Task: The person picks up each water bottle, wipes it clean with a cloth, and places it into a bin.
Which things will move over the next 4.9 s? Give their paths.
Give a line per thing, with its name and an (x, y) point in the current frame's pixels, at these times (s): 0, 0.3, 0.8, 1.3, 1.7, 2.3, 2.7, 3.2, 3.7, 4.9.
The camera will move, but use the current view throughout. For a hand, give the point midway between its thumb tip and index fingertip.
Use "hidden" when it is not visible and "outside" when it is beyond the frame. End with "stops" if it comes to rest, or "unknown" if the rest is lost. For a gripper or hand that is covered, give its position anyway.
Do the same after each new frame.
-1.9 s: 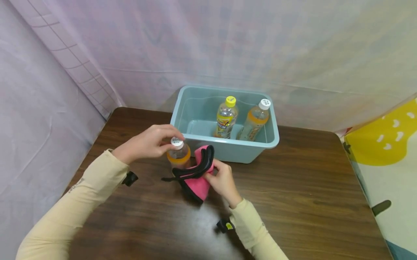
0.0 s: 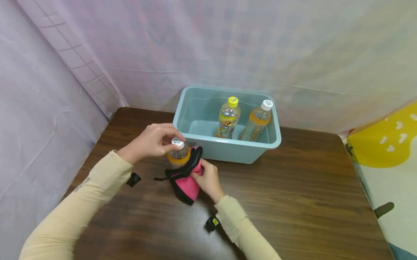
white-capped bottle of orange drink: (180, 160) (175, 153) (179, 159) (180, 160) (177, 156) (177, 157) (180, 160) (180, 158) (175, 148) (181, 158)
pink cloth with black trim: (186, 178) (185, 166) (185, 172) (186, 181) (185, 169) (185, 171) (186, 182) (185, 176) (183, 166) (187, 183)
right hand: (199, 168) (195, 156) (198, 162) (199, 170) (197, 160) (198, 164) (199, 173) (199, 167) (193, 155) (200, 172)

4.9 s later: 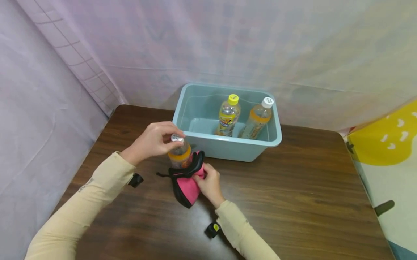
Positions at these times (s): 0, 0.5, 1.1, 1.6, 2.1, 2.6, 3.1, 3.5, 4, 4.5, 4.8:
white-capped bottle of orange drink: (180, 157) (179, 156) (172, 146) (171, 151) (176, 159) (176, 158) (172, 147) (176, 158) (177, 158) (171, 147) (176, 157)
pink cloth with black trim: (187, 181) (191, 175) (183, 161) (182, 165) (183, 179) (184, 174) (182, 164) (183, 176) (184, 179) (181, 164) (183, 173)
right hand: (200, 170) (202, 166) (193, 150) (193, 155) (198, 169) (198, 166) (193, 153) (198, 167) (199, 169) (193, 152) (197, 164)

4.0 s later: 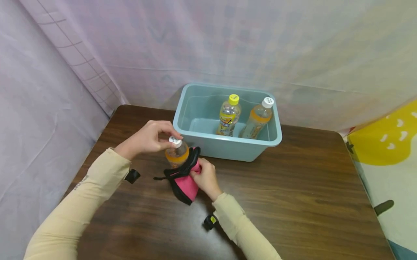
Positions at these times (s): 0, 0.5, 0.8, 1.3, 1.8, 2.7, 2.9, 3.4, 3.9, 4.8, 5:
white-capped bottle of orange drink: (178, 157) (172, 146) (177, 156) (177, 158) (173, 153) (177, 157) (177, 156) (174, 153) (168, 144) (173, 158) (173, 158)
pink cloth with black trim: (184, 178) (182, 164) (184, 173) (185, 180) (184, 164) (184, 179) (185, 179) (189, 166) (177, 159) (182, 179) (183, 179)
right hand: (200, 168) (194, 152) (198, 163) (200, 169) (196, 158) (198, 168) (198, 168) (205, 159) (189, 147) (197, 168) (197, 168)

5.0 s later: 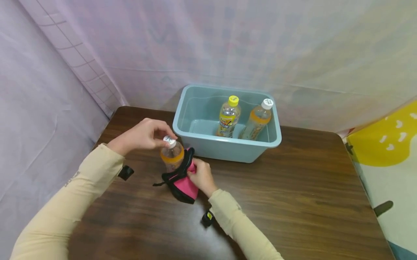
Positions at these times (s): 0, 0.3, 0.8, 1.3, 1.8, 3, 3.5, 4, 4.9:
white-capped bottle of orange drink: (173, 159) (167, 153) (168, 153) (173, 158) (170, 154) (173, 158) (166, 144) (169, 155) (173, 158)
pink cloth with black trim: (182, 180) (179, 165) (179, 167) (183, 180) (181, 166) (183, 180) (177, 161) (179, 169) (190, 178)
right hand: (197, 169) (192, 157) (191, 157) (197, 169) (193, 158) (196, 167) (187, 148) (194, 160) (205, 169)

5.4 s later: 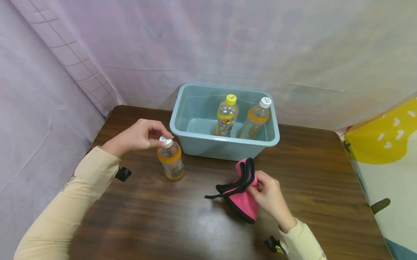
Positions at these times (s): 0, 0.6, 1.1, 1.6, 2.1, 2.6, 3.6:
white-capped bottle of orange drink: (171, 159) (171, 159) (171, 159) (171, 160) (171, 161) (171, 161) (180, 105)
pink cloth with black trim: (242, 193) (268, 209) (265, 208) (268, 204) stops
left hand: (176, 142) (176, 143) (176, 143) (176, 143) (177, 144) (177, 145) (176, 74)
right hand: (254, 184) (275, 194) (269, 191) (269, 193) (279, 179) (275, 145) (270, 145)

